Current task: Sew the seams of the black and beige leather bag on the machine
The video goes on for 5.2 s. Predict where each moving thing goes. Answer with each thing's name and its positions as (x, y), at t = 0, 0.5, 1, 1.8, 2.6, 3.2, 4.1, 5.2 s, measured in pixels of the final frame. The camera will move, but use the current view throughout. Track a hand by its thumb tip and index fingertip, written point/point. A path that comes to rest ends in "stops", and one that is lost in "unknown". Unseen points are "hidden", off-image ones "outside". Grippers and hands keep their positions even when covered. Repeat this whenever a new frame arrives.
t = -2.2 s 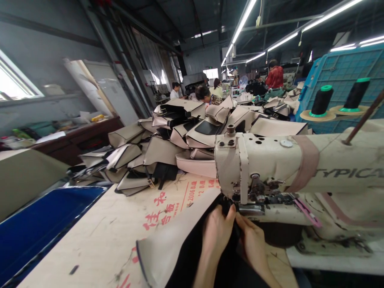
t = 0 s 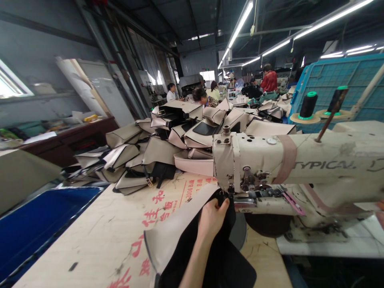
black and beige leather bag: (193, 242) (193, 238) (195, 239) (194, 239) (195, 237) (199, 241) (206, 247) (205, 247)
left hand: (226, 200)/(218, 213) (226, 199)/(219, 213) (225, 196)/(219, 210) (227, 208)/(229, 206) (227, 209)/(228, 208) (230, 208)/(231, 210) (224, 196)/(220, 202) (224, 191)/(218, 196)

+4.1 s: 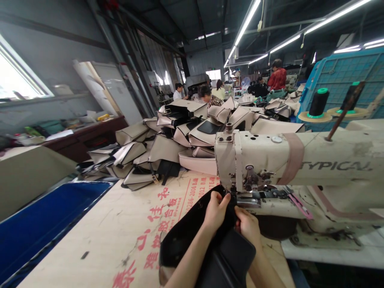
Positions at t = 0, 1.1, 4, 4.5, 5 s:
black and beige leather bag: (207, 244) (206, 244) (200, 230) (202, 221) (195, 260)
left hand: (227, 194)/(223, 201) (227, 190)/(221, 194) (223, 191)/(219, 192) (219, 207)/(227, 193) (204, 246)/(204, 231)
right hand: (235, 203)/(232, 214) (236, 195)/(231, 210) unknown

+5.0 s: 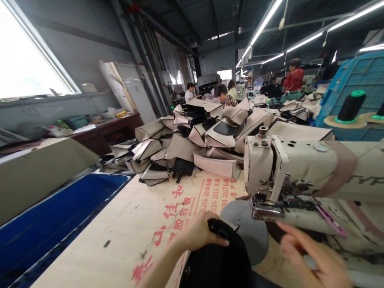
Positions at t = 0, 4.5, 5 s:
left hand: (228, 247)/(226, 232) (252, 199)/(252, 199) (253, 203)/(255, 204)

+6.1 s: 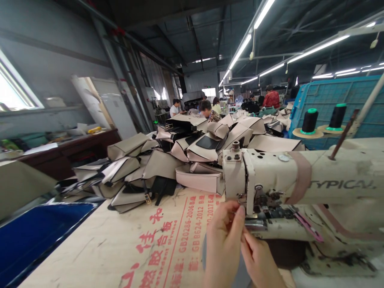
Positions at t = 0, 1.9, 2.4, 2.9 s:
pink thread snips: (308, 226) (347, 280) (277, 274) (263, 256)
black sewing thread: (243, 216) hidden (244, 253) (251, 252)
right hand: (244, 240)/(236, 236) (347, 280)/(332, 264) (258, 269)/(258, 285) (264, 261)/(261, 251)

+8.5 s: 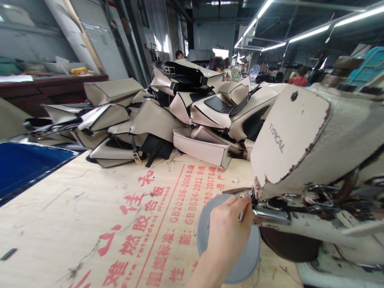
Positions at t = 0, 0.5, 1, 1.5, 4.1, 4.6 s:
pink thread snips: hidden hidden (296, 258) (264, 211) hidden (289, 223)

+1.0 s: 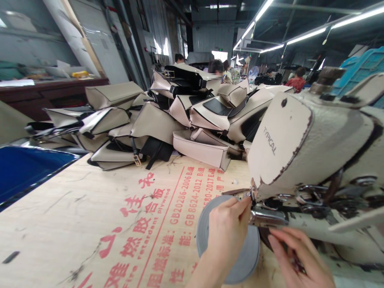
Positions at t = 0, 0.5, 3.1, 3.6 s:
pink thread snips: (294, 258) (262, 212) hidden (287, 223)
right hand: (271, 246)/(271, 234) (260, 207)/(260, 207) (264, 215)/(255, 220) (270, 214)/(263, 217)

